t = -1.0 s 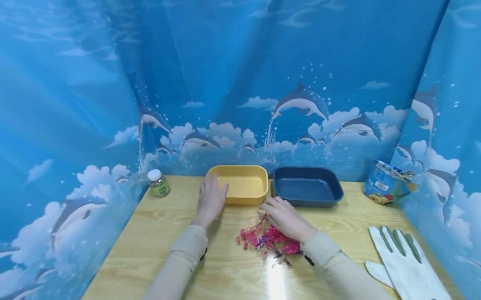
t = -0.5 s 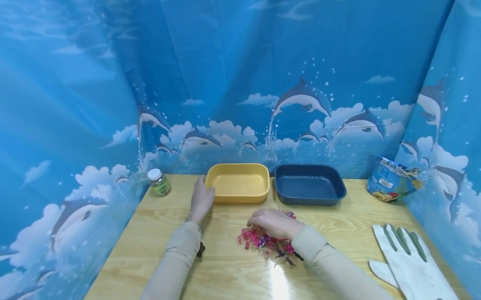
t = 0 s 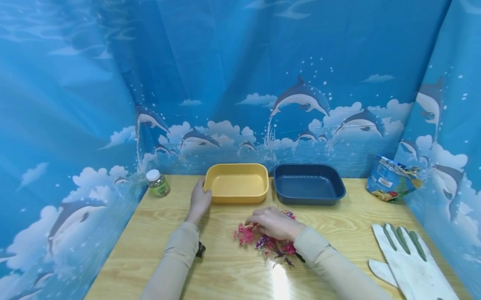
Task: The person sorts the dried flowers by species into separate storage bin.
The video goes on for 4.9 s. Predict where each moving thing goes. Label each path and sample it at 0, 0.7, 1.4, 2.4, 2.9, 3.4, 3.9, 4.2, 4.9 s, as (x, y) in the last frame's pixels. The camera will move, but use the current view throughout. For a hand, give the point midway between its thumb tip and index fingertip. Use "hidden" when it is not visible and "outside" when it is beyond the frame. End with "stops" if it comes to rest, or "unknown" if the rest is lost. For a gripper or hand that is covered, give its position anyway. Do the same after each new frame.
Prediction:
pink dried flower sprig: (245, 233) (241, 231) (234, 200) (226, 183) (223, 184) (227, 191) stops
right hand: (249, 229) (246, 218) (245, 194) (237, 181) (234, 181) (232, 182) (239, 180) (253, 189) (269, 236)

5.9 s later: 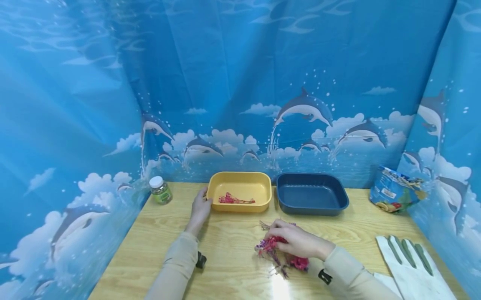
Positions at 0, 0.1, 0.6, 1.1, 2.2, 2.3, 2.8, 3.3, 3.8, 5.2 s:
pink dried flower sprig: (272, 243) (272, 243) (274, 236) (272, 226) (251, 191) (251, 190) (243, 186) (234, 189) stops
right hand: (270, 244) (269, 245) (267, 237) (263, 227) (246, 191) (246, 191) (239, 186) (234, 181) (242, 181) (282, 228)

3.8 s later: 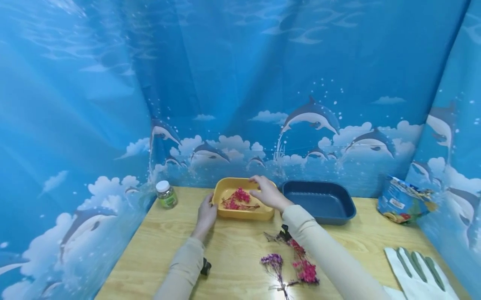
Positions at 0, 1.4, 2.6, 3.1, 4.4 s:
bunch of pink dried flowers: (303, 262) (303, 262) (307, 255) (308, 261) (318, 266)
right hand: (248, 187) (288, 237) (297, 245) (296, 245) (298, 249)

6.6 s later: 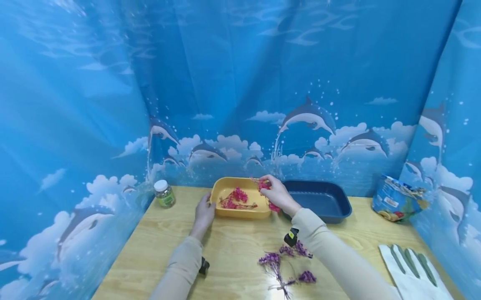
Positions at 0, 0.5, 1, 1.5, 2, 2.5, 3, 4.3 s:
bunch of pink dried flowers: (269, 196) (261, 192) (258, 195) (255, 201) stops
left hand: (211, 197) (211, 197) (213, 199) (212, 198) (212, 198) (212, 199) (213, 197) (297, 252)
right hand: (259, 185) (252, 182) (251, 185) (251, 185) (271, 175) (325, 174) (348, 194) (349, 209)

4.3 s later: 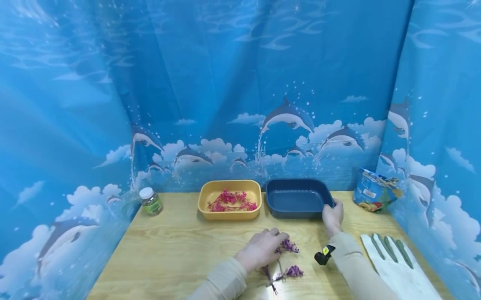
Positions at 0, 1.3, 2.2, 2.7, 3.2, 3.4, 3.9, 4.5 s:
bunch of purple dried flowers: (286, 246) (275, 214) (272, 187) (275, 181) (279, 184) (280, 185) (290, 198) (290, 198)
left hand: (284, 248) (274, 215) (271, 189) (275, 183) (278, 187) (279, 189) (276, 186) (292, 210)

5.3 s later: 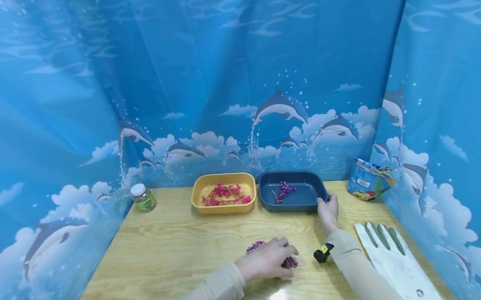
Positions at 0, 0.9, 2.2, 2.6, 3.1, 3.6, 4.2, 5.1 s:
small purple dried flower sprig: (289, 262) (293, 252) (289, 244) (284, 233) (285, 222) (282, 191) stops
purple dried flower sprig: (256, 247) (259, 249) hidden hidden (267, 255) stops
left hand: (296, 266) (295, 257) (295, 246) (291, 236) (290, 223) (284, 194) (286, 191) (283, 188)

